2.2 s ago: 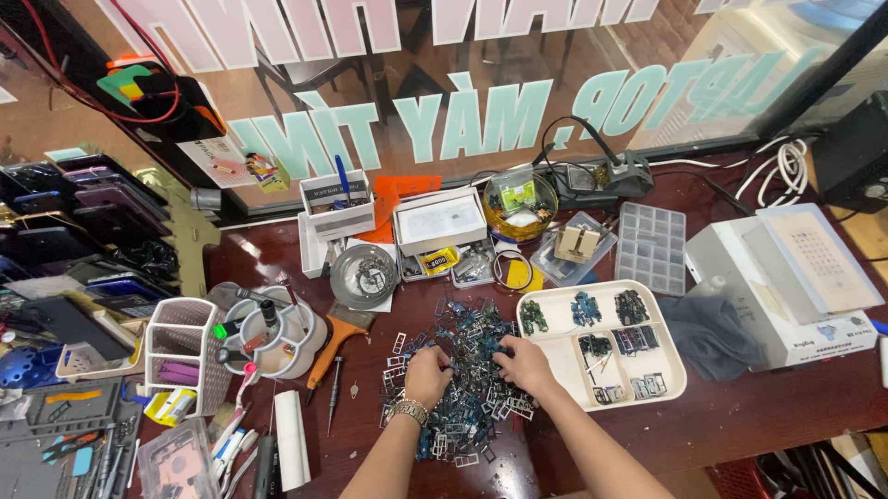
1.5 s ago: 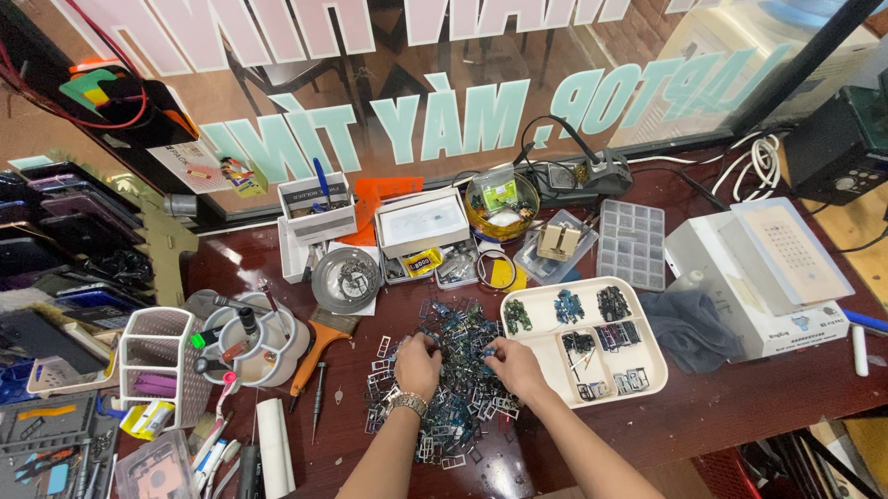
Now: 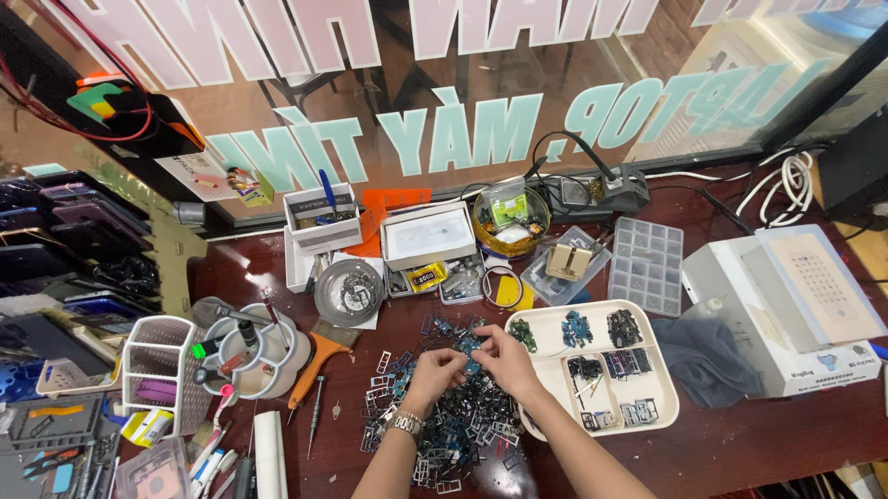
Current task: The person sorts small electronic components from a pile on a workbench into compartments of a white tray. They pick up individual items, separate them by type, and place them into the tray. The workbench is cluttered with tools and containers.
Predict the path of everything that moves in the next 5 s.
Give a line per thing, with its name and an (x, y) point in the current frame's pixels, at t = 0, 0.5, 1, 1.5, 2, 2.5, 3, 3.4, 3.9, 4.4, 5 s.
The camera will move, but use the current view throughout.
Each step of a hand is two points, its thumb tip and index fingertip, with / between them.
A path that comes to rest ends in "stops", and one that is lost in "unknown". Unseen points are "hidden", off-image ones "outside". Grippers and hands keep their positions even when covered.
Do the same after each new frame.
small blue circuit board: (472, 366) (522, 354) (571, 330) hidden hidden hidden hidden hidden hidden hidden hidden
small black and silver phone part: hidden hidden hidden hidden hidden hidden hidden (407, 393) (430, 382) (469, 370) (565, 339)
left hand: (464, 358)/(467, 364) (520, 351)/(518, 353) (559, 335)/(559, 331) (547, 331)/(546, 324) (461, 357)/(461, 351) (397, 374)/(399, 369) (396, 408)/(389, 396) (401, 401)/(400, 397) (420, 376)/(424, 375) (462, 370)/(463, 366) (557, 343)/(557, 336)
right hand: (474, 355)/(476, 335) (523, 345)/(522, 350) (576, 336)/(582, 329) (555, 332)/(556, 322) (484, 365)/(484, 354) (437, 387)/(438, 373) (433, 392)/(431, 377) (415, 400)/(413, 389) (444, 377)/(441, 376) (475, 378)/(474, 375) (576, 347)/(573, 338)

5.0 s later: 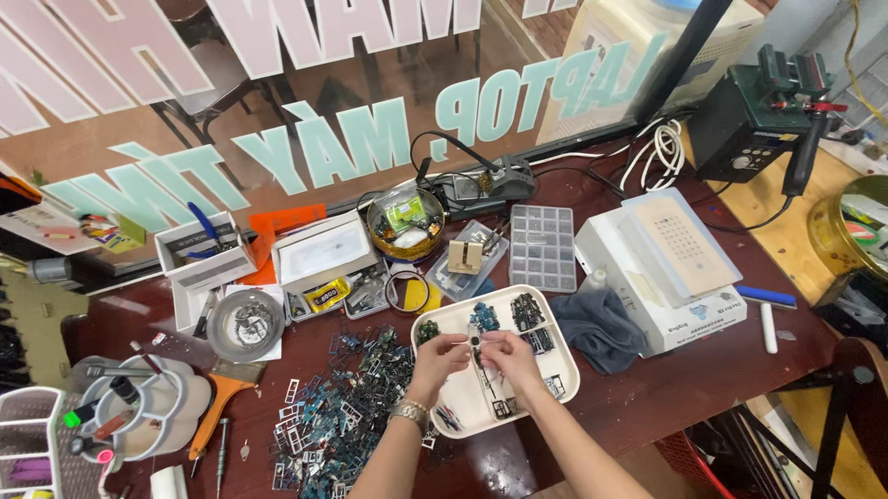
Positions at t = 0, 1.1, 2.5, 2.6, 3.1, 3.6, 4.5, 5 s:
left hand: (466, 347)/(467, 339) (477, 345)/(482, 333) (353, 431)/(330, 411) (358, 451)/(331, 405) (319, 424)/(317, 415) (332, 452)/(328, 441) (323, 415)/(324, 415) (342, 398)/(342, 392)
right hand: (486, 348)/(484, 338) (496, 336)/(498, 334) (385, 404)/(385, 378) (382, 436)/(376, 391) (388, 400)/(385, 382) (366, 436)/(362, 423) (363, 427)/(368, 420) (377, 388)/(373, 382)

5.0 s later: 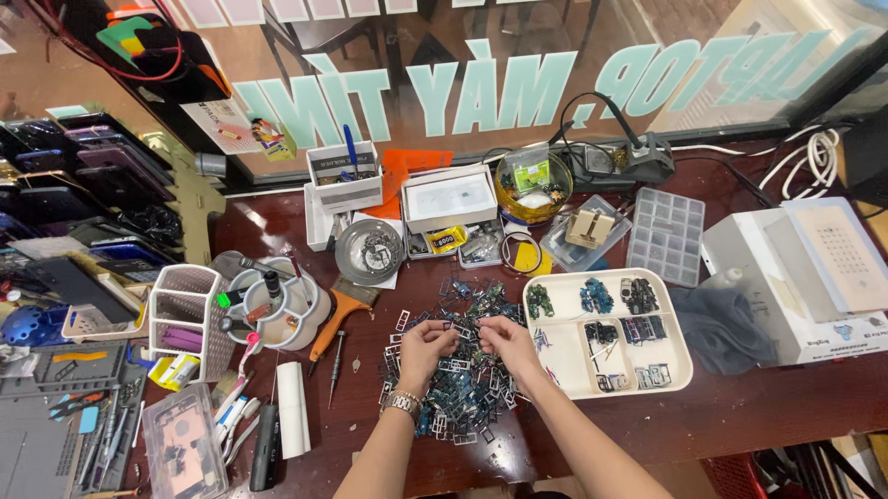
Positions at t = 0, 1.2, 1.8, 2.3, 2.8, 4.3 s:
dark SIM card tray: (469, 326) (484, 322) (586, 323) (621, 322) (630, 323) hidden
left hand: (452, 331)/(450, 327) (471, 319)/(471, 312) (582, 319)/(579, 324) (610, 325)/(606, 315) (624, 327)/(624, 323) (563, 322)/(567, 324)
right hand: (484, 330)/(479, 324) (493, 322)/(489, 319) (591, 325)/(589, 322) (627, 324)/(632, 323) (642, 326)/(635, 321) (583, 329)/(578, 318)

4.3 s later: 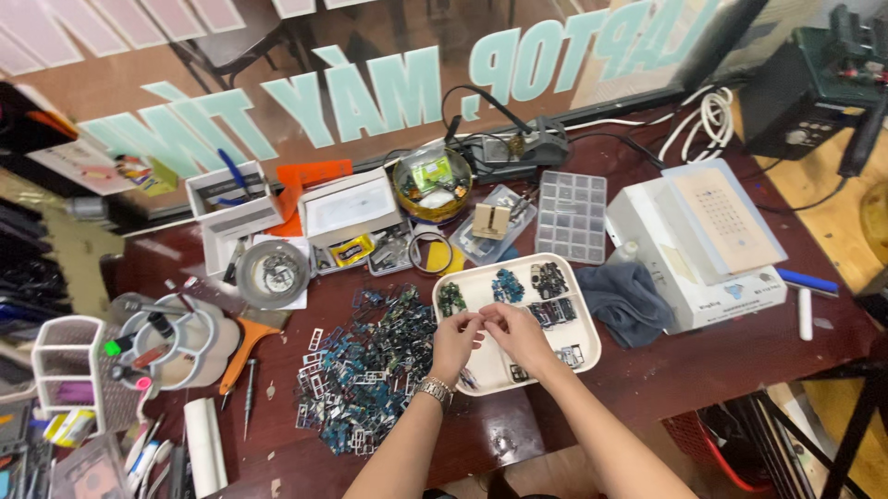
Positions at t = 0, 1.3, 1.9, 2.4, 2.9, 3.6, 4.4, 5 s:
small teal circuit board: hidden hidden hidden hidden (409, 340) (399, 328) (411, 318) (436, 313)
small teal circuit board: hidden hidden hidden hidden hidden (388, 337) (403, 333) (427, 324)
left hand: (477, 319)/(483, 320) (355, 366)/(348, 356) (350, 369)/(349, 365) (368, 368)/(370, 356) (369, 358)/(368, 348) (381, 325)/(388, 327) (398, 329)/(399, 324) (422, 324)/(425, 318)
right hand: (488, 326)/(484, 315) (389, 379)/(374, 348) (373, 366)/(374, 348) (407, 334)/(404, 326) (410, 341)/(409, 341) (405, 329)/(406, 330) (418, 325)/(418, 310) (438, 319)/(437, 316)

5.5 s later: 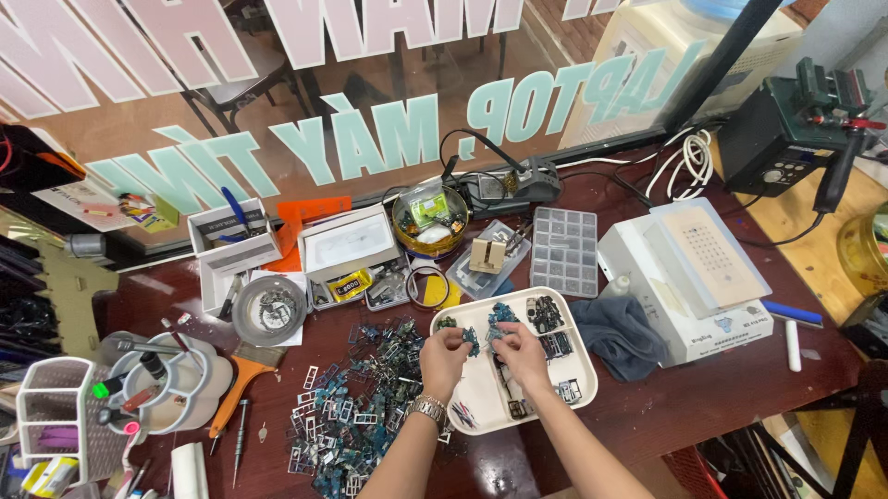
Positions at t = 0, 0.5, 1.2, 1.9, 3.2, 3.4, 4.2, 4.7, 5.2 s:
small teal circuit board: (495, 333) (508, 314) hidden hidden hidden hidden hidden hidden hidden
small teal circuit board: (470, 340) (497, 318) hidden hidden hidden hidden hidden hidden hidden
silver SIM card tray: hidden hidden hidden hidden (352, 391) (350, 391) (368, 382) (391, 372) (433, 363)
left hand: (468, 346)/(461, 336) (491, 318)/(484, 314) (481, 321)/(477, 321) (337, 392)/(334, 390) (349, 393)/(343, 392) (346, 391)/(348, 388) (365, 381)/(367, 378) (385, 371)/(390, 367) (433, 363)/(433, 362)
right hand: (495, 343)/(497, 329) (512, 328)/(517, 316) (488, 324)/(490, 317) (393, 374)/(391, 366) (376, 415)/(377, 399) (378, 417)/(377, 403) (378, 374)/(381, 373) (400, 358)/(402, 360) (441, 356)/(438, 353)

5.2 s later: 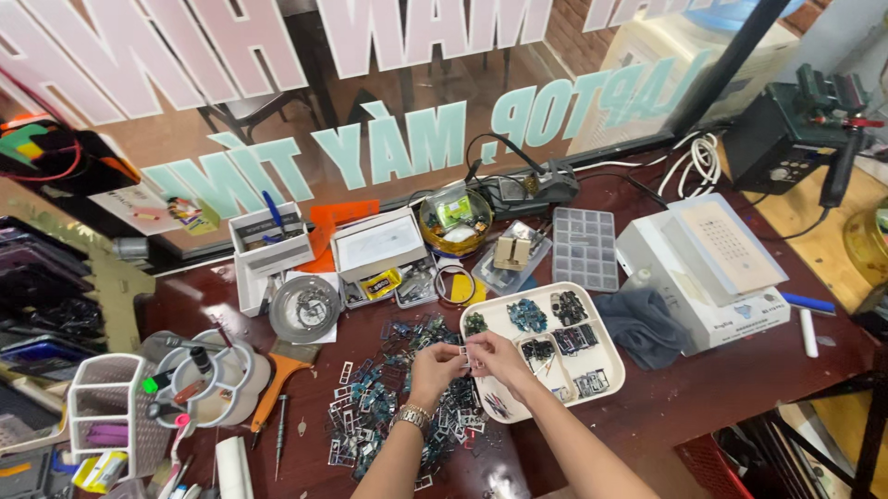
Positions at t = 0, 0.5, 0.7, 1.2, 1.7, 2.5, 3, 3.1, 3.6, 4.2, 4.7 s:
silver SIM card tray: (465, 356) (579, 356) (585, 366) (590, 342) (569, 338) (568, 336) (567, 338) (567, 337) (582, 333) hidden hidden
left hand: (464, 356)/(464, 356) (573, 363)/(576, 355) (578, 373)/(587, 365) (574, 350)/(580, 351) (554, 340)/(559, 328) (557, 343)/(562, 331) (554, 348)/(561, 331) (557, 349)/(564, 331) (571, 347)/(577, 335) (467, 354)/(466, 343) (381, 391)/(372, 384)
right hand: (472, 349)/(469, 346) (586, 358)/(588, 356) (598, 367)/(598, 362) (592, 342)/(587, 334) (575, 334)/(577, 323) (578, 350)/(580, 334) (581, 351)/(578, 323) (584, 352)/(580, 323) (602, 336)/(602, 321) (493, 348)/(496, 338) (432, 379)/(428, 365)

